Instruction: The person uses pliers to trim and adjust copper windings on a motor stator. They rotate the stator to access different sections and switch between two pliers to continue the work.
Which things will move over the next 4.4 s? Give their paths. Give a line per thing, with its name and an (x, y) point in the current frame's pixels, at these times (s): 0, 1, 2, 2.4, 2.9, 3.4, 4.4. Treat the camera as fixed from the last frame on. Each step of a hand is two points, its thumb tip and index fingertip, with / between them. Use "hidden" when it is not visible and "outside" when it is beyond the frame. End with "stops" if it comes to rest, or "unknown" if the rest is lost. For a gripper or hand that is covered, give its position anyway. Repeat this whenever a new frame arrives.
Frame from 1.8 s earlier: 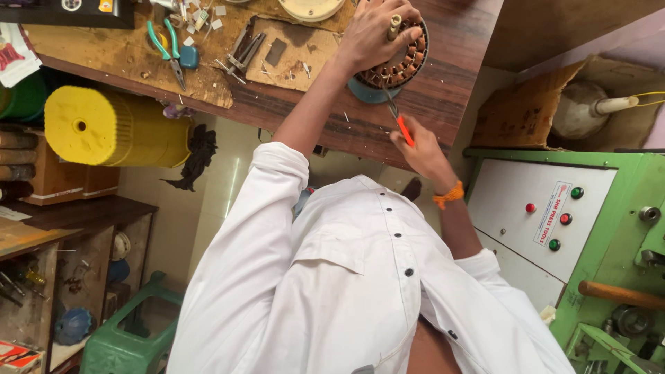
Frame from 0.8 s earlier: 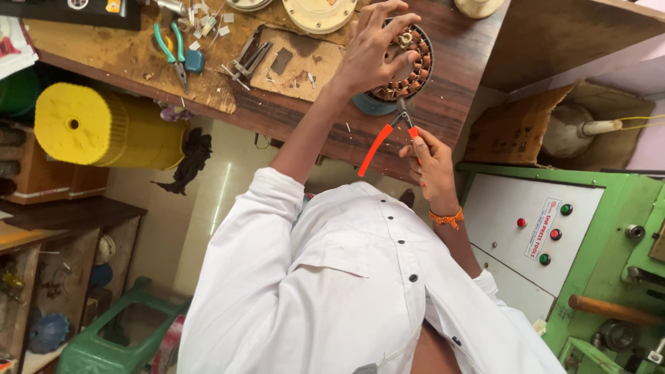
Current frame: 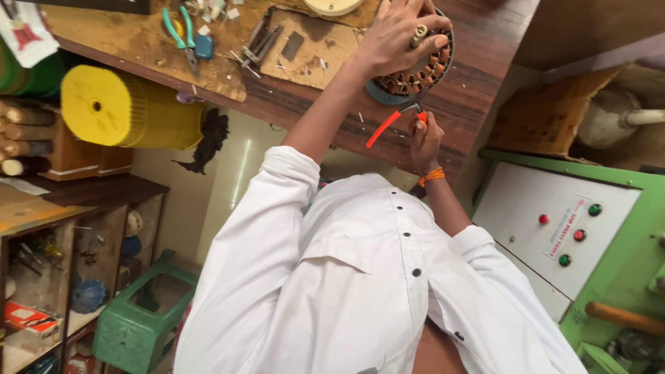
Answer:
left hand: (443, 40)/(445, 26) (365, 98)/(356, 104) (445, 27)/(434, 4) (444, 30)/(436, 3) (446, 27)/outside (447, 28)/(447, 9) (373, 108)/(375, 102)
right hand: (421, 116)/(414, 119) (428, 130)/(414, 129) (412, 119)/(379, 133) (407, 122)/(384, 139) (396, 135)/(386, 137) (407, 130)/(403, 125) (429, 132)/(415, 130)

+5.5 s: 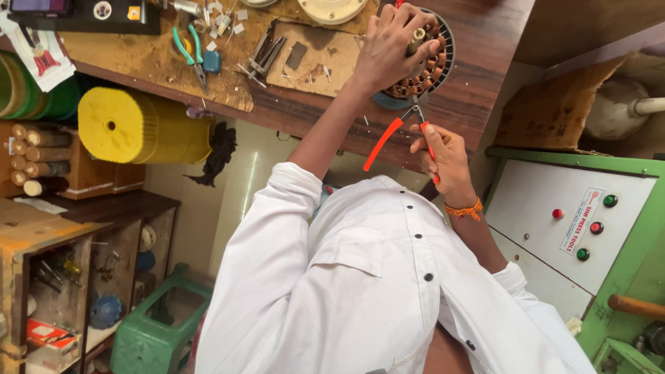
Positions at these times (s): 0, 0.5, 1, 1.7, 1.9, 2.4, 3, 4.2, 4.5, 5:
left hand: (437, 45)/(430, 20) (440, 46)/(434, 21) (442, 48)/(437, 21) (360, 99)/(359, 99) (380, 159)/(377, 162) (415, 56)/(397, 17) (442, 29)/(431, 17) (443, 23)/outside (433, 14)/(432, 10) (433, 21)/(430, 16)
right hand: (431, 127)/(414, 133) (418, 123)/(404, 131) (427, 129)/(428, 119) (420, 142)/(414, 120) (414, 140)/(405, 119) (408, 128)/(378, 132) (402, 135)/(387, 132) (436, 124)/(430, 108) (435, 125)/(428, 110) (419, 123)/(414, 119)

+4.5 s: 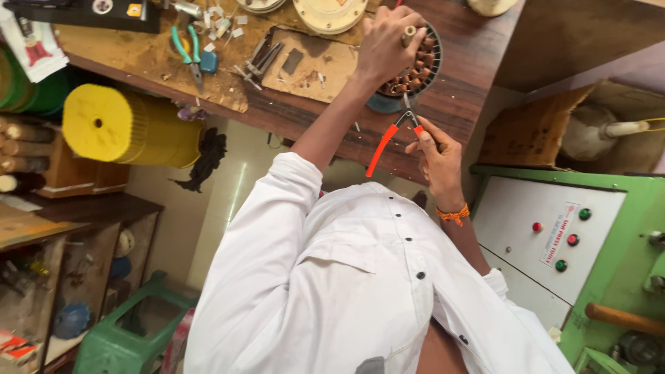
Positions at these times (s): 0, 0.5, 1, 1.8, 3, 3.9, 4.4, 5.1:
red-handled cutting pliers: (405, 127) (395, 126) (403, 123) (391, 118) (393, 123) (423, 133) (404, 134) (396, 120)
left hand: (423, 30)/(422, 27) (422, 36)/(420, 31) (425, 37)/(420, 33) (358, 159)/(357, 155) (427, 37)/(414, 34) (432, 27)/(430, 17) (375, 19)/(376, 26) (431, 43)/(422, 32)
right hand: (423, 133)/(416, 119) (407, 131)/(403, 128) (413, 138)/(410, 133) (399, 137)/(394, 131) (390, 136)/(377, 140) (414, 144)/(411, 128) (421, 145)/(418, 127) (416, 129)/(406, 115)

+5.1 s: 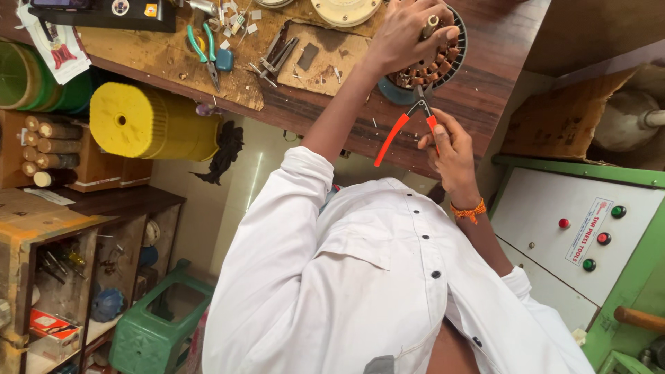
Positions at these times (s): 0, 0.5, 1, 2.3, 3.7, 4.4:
red-handled cutting pliers: (417, 116) (412, 116) (402, 119) (420, 120) (418, 112) (418, 113)
left hand: (455, 34)/(446, 21) (451, 34)/(441, 19) (441, 41)/(432, 28) (456, 25)/(440, 30) (374, 127)/(372, 123) (385, 118)/(373, 126)
right hand: (437, 126)/(427, 111) (436, 129)/(431, 111) (418, 126)/(417, 117) (431, 134)/(439, 118) (435, 127)/(427, 111) (432, 119)/(393, 126)

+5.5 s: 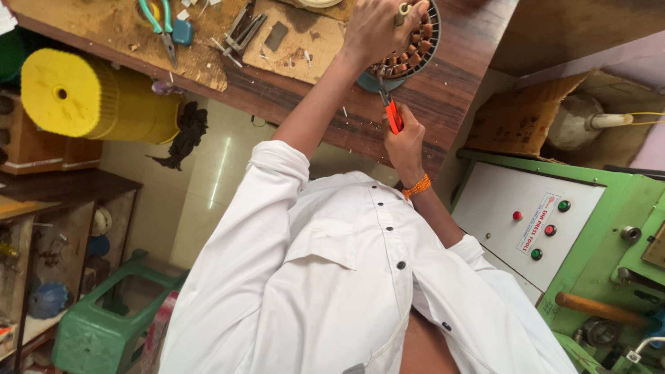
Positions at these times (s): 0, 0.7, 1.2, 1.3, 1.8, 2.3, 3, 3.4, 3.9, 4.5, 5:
red-handled cutting pliers: (391, 108) (405, 116) (388, 112) (386, 111) (378, 109) (383, 111) (377, 111) (377, 114) (378, 112) (378, 117) (391, 115)
left hand: (426, 7)/(411, 3) (427, 27)/(416, 24) (426, 22)/(407, 19) (424, 24)/(405, 22) (423, 23)/(407, 27) (423, 29)/(412, 30) unknown
right hand: (386, 117)/(389, 105) (415, 127)/(419, 106) (407, 119)/(398, 105) (405, 119)/(390, 117) (386, 112)/(381, 113) (394, 115)/(396, 112) (395, 116)/(382, 113) (383, 127)/(381, 110) (391, 115)/(357, 124) (372, 126)/(362, 139) (388, 122)/(392, 122)

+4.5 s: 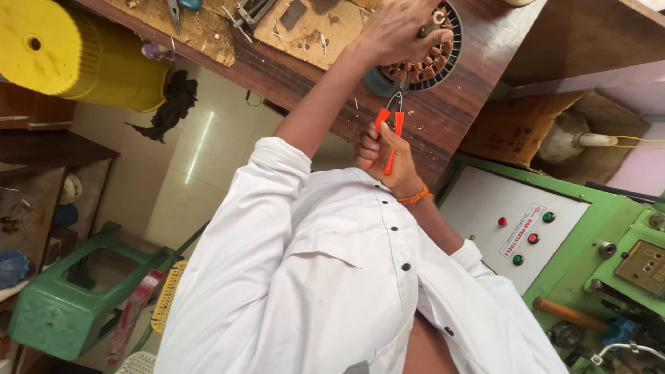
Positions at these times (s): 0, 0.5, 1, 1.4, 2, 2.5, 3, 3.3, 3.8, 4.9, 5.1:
red-handled cutting pliers: (392, 113) (402, 113) (412, 126) (424, 122) stops
copper-wound motor stator: (418, 45) (418, 43) (411, 38) (422, 5) (437, 36) (478, 29) (489, 33) (485, 37) (466, 57) (423, 40) (418, 39)
left hand: (449, 34)/outside (450, 27)/outside (450, 27)/outside outside (423, 4)/outside outside (250, 87)/(235, 54) (280, 75)/(253, 39) (267, 81)/(247, 45) (251, 82)/(237, 46) (251, 83)/(237, 47)
right hand: (385, 122)/(373, 134) (398, 120)/(401, 119) (417, 132)/(416, 133) (448, 110)/(446, 110) (499, 46)/(435, 9) (511, 39)/outside (549, 51)/(491, 2) (545, 57)/(484, 7) (529, 71)/(480, 23) (401, 84)/outside (399, 79)/outside

